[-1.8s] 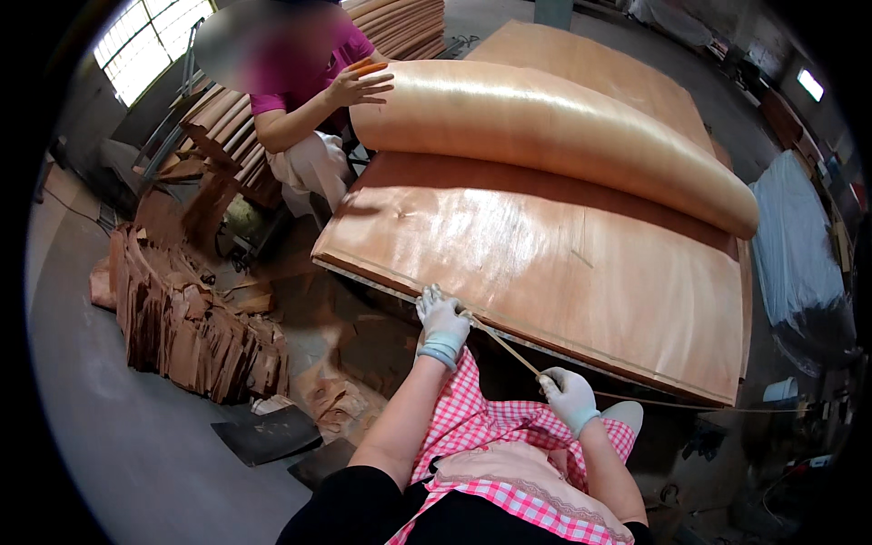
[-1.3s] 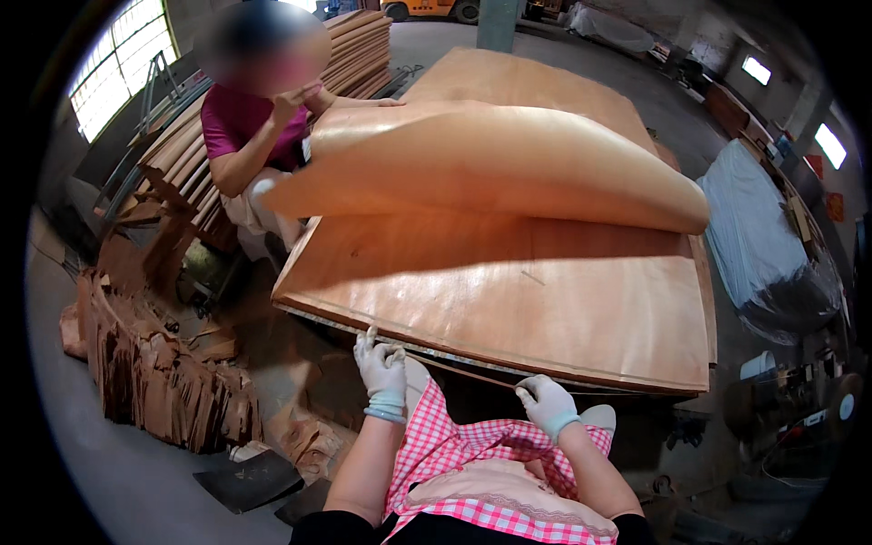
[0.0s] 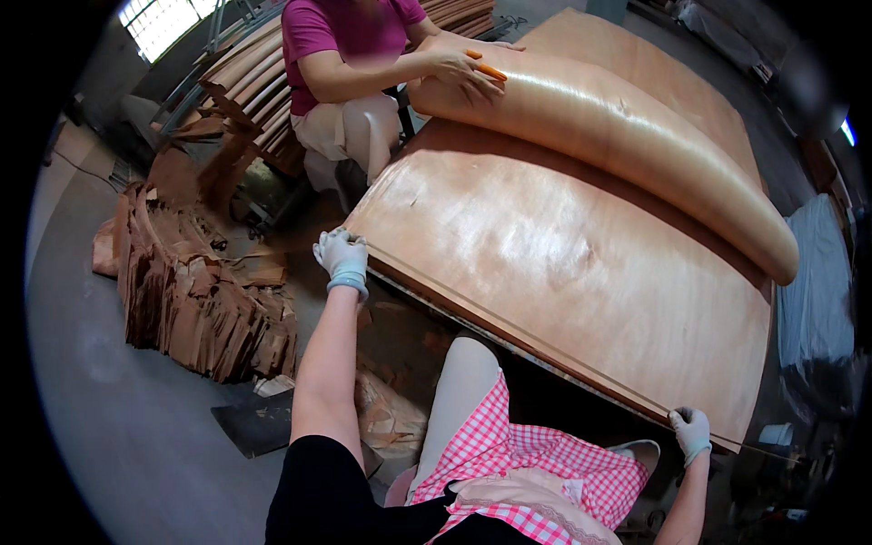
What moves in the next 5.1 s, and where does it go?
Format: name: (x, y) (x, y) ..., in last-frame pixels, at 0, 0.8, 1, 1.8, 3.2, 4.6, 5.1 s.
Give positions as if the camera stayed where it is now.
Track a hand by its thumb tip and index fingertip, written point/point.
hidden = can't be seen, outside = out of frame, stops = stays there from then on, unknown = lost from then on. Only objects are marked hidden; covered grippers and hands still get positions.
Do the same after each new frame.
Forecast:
thin brown paper tape: (511, 331) (546, 353) (550, 356) (665, 415) (679, 446) (644, 403) (676, 425)
left hand: (360, 241)/(355, 241) (353, 241)/(331, 228) (345, 239)/(319, 225) (620, 386)/(627, 351) (614, 418)/(612, 416) (616, 374)/(622, 336) (614, 381)/(624, 339)
right hand: (672, 415)/(673, 418) (666, 414)/(674, 419) (660, 410)/(669, 415) (691, 427)/(690, 423) (626, 430)/(635, 410) (658, 410)/(665, 415) (724, 447)/(724, 443)

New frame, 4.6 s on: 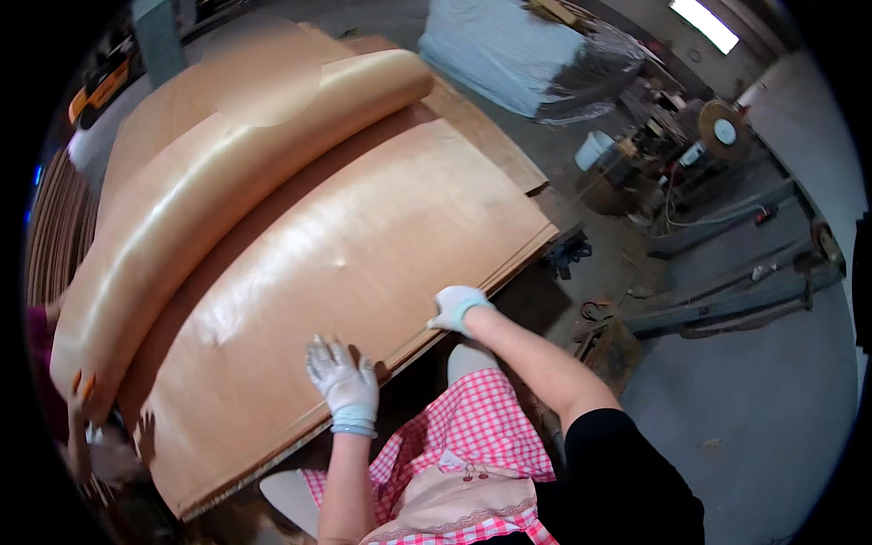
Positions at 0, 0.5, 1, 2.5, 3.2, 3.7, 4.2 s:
thin brown paper tape: (409, 342) (465, 305) (575, 227) (316, 412) (458, 309) (586, 206) (468, 359)
left hand: (356, 365)/(319, 343) (367, 365)/(329, 336) (385, 364)/(364, 347) (181, 486)/(169, 497) (372, 362)/(328, 336) (374, 365)/(340, 344) (405, 411)/(400, 409)
right hand: (429, 326)/(445, 313) (540, 243)/(536, 239) (529, 259)/(532, 255) (444, 318)/(459, 304) (520, 259)/(516, 257) (540, 237)/(544, 237) (409, 414)/(398, 397)

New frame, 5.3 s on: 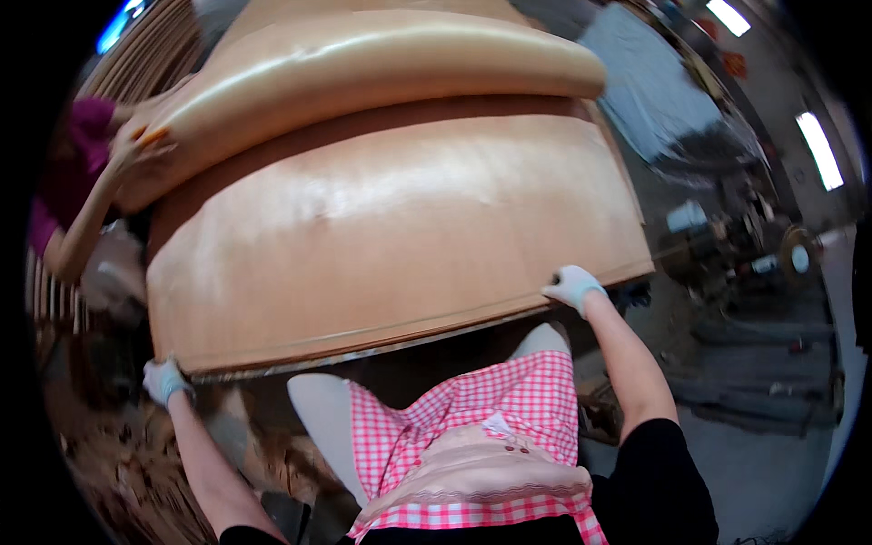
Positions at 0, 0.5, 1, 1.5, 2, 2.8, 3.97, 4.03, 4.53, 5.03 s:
thin brown paper tape: (375, 328) (509, 299) (553, 294) (617, 303) (585, 335) (327, 337) (513, 298) (524, 291) (672, 246) (624, 307)
left hand: (166, 358)/(151, 362) (468, 302)/(435, 257) (448, 307)/(414, 256) (545, 344)/(542, 326) (494, 365)/(490, 359) (179, 349)/(179, 355) (468, 305)/(450, 265) (463, 306)/(445, 266) (458, 310)/(442, 268) (546, 354)/(543, 334)
right hand: (543, 293)/(555, 287) (532, 295)/(535, 292) (629, 271)/(629, 270) (557, 331)/(556, 325) (484, 371)/(485, 368) (549, 295)/(555, 291) (534, 291)/(535, 289) (559, 284)/(557, 282) (634, 274)/(634, 276) (548, 349)/(546, 341)

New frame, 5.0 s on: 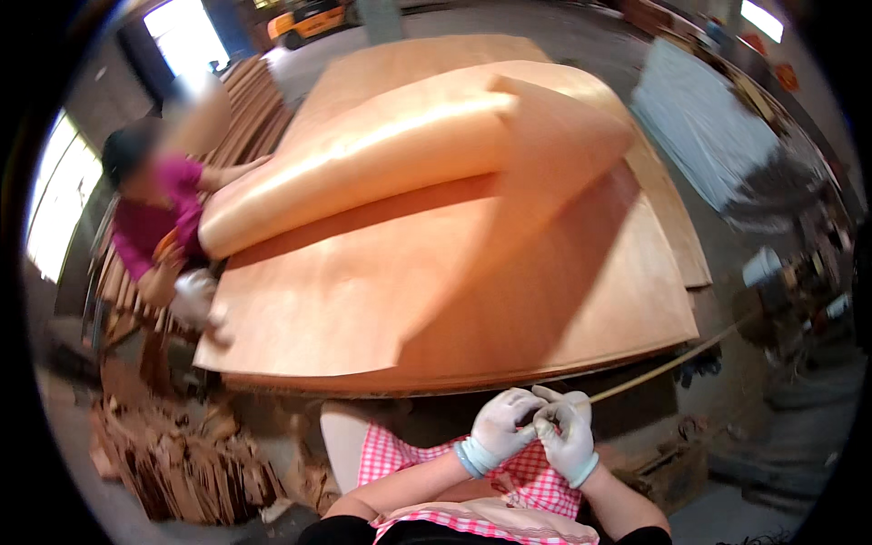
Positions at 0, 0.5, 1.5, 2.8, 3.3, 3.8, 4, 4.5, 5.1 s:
thin brown paper tape: (634, 381) (395, 384) (416, 377) (724, 335) (606, 406) (581, 411) (451, 395) (333, 386) (316, 384)
left hand: (541, 423)/(541, 404) (314, 379)/(310, 380) (266, 355)/(242, 352) (488, 373)/(467, 337) (499, 435)/(498, 423) (467, 418)/(469, 419) (386, 392)/(383, 392) (246, 370)/(248, 374) (239, 368)/(238, 372)
right hand: (542, 418)/(544, 411) (557, 379)/(560, 375) (542, 370)/(560, 365) (682, 342)/(687, 341) (492, 439)/(494, 434) (474, 426)/(476, 403) (519, 396)/(519, 393) (551, 372)/(560, 369) (508, 372)/(517, 372)

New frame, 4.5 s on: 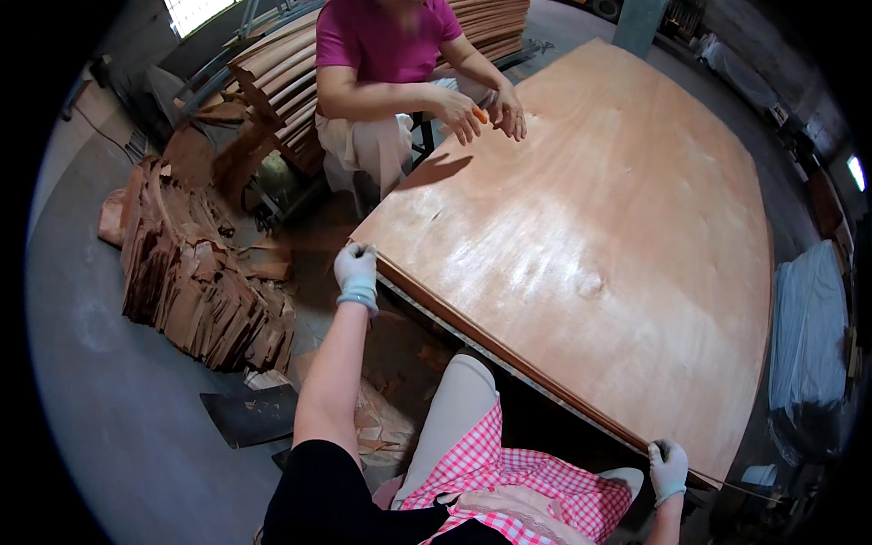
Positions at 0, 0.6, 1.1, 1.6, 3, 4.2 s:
thin brown paper tape: (501, 346) (487, 334) (500, 344) (546, 368) (663, 450) (741, 496)
left hand: (374, 247)/(372, 253) (361, 237)/(355, 240) (356, 241)/(331, 229) (351, 235)/(310, 229) (643, 433)/(660, 402) (637, 434)/(653, 403)
right hand: (653, 447)/(656, 449) (634, 429)/(636, 432) (633, 428)/(638, 431) (619, 430)/(628, 438) (660, 447)/(662, 447) (658, 479)/(674, 460)

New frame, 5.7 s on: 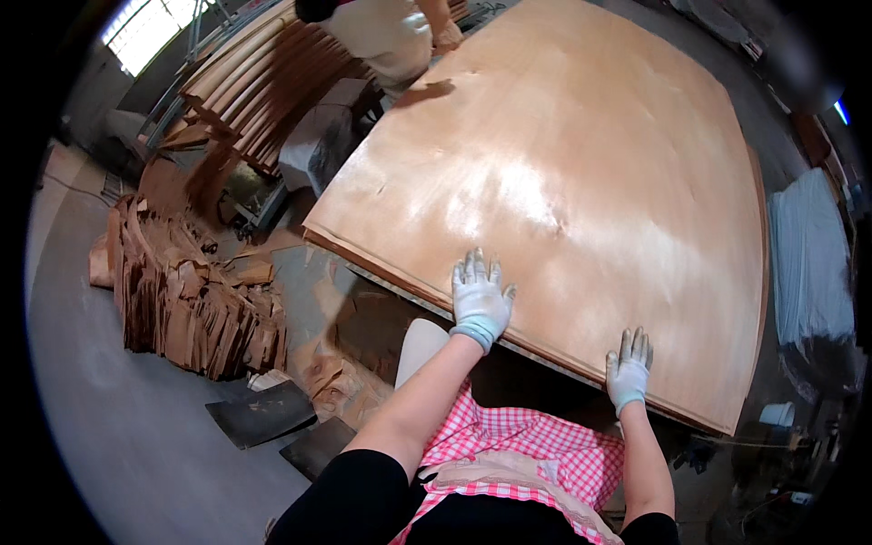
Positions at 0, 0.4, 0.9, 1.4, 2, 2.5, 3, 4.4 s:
left hand: (511, 284)/(489, 252) (439, 251)/(409, 232) (335, 236)/(318, 226) (351, 219)/(333, 205) (564, 319)/(562, 282) (546, 309)/(546, 274) (540, 305)/(539, 269) (557, 319)/(554, 285)
right hand: (611, 352)/(629, 327) (619, 355)/(635, 329) (619, 356)/(634, 330) (615, 363)/(632, 337) (599, 348)/(618, 325) (691, 372)/(707, 369) (710, 395)/(719, 398) (691, 378)/(707, 374)

